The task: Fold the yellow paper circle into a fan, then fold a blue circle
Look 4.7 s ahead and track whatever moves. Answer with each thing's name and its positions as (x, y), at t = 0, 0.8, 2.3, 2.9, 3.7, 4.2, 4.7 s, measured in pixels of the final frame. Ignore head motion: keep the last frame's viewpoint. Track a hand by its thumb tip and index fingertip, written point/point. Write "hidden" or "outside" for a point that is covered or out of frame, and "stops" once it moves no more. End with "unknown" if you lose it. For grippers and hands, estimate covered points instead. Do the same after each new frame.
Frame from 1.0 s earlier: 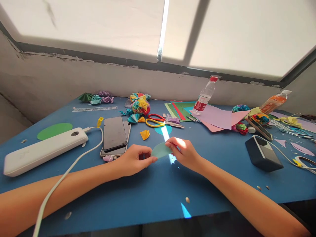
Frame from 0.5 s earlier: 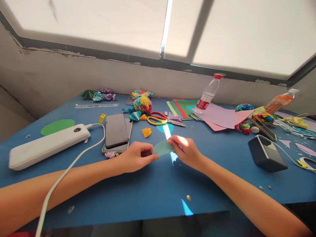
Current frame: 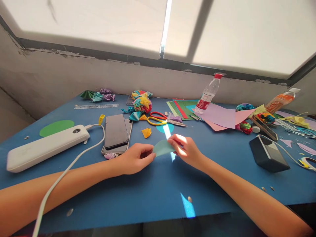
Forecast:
light blue folded paper circle: (163, 147) (168, 144) (163, 142) (162, 145) (156, 145) (159, 151) (156, 148)
left hand: (157, 155)/(152, 162) (158, 155)/(154, 162) (160, 152)/(156, 161) (159, 151)/(155, 164) (162, 156)/(156, 161) (163, 162)/(157, 167) (162, 157)/(156, 164)
right hand: (169, 141)/(169, 146) (160, 158)/(156, 139) (162, 150)/(162, 150) (165, 141)/(169, 147) (175, 135)/(173, 136) (164, 146)/(172, 159) (176, 135)/(166, 138)

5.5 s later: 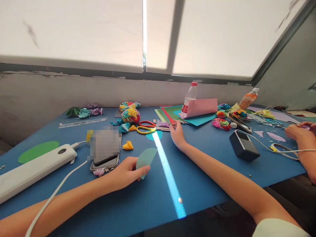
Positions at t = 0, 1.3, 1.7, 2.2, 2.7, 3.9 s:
right hand: (170, 125)/(172, 121) (167, 121)/(166, 122) (166, 121)/(165, 121) (165, 122)/(163, 124) (165, 123)/(163, 123) (164, 125)/(159, 118)

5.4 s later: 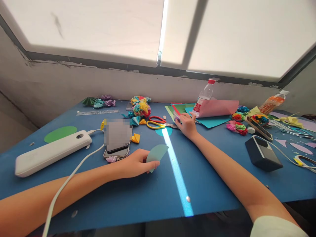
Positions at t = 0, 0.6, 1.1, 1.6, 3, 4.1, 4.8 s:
light blue folded paper circle: (157, 153) (156, 154) (156, 153) (152, 145) (152, 140) stops
small lilac folded paper piece: (177, 118) (175, 121) (173, 122) hidden (169, 123) stops
left hand: (160, 162)/(155, 170) (160, 163)/(154, 170) (161, 163)/(154, 170) (158, 154)/(152, 161) (151, 142)/(149, 147) (149, 146)/(151, 137) (149, 146)/(152, 137)
right hand: (177, 119)/(178, 122) (175, 120)/(175, 121) (177, 121)/(174, 124) (170, 129)/(167, 128) (156, 145)/(156, 130) (158, 142)/(154, 135) (158, 144)/(155, 139)

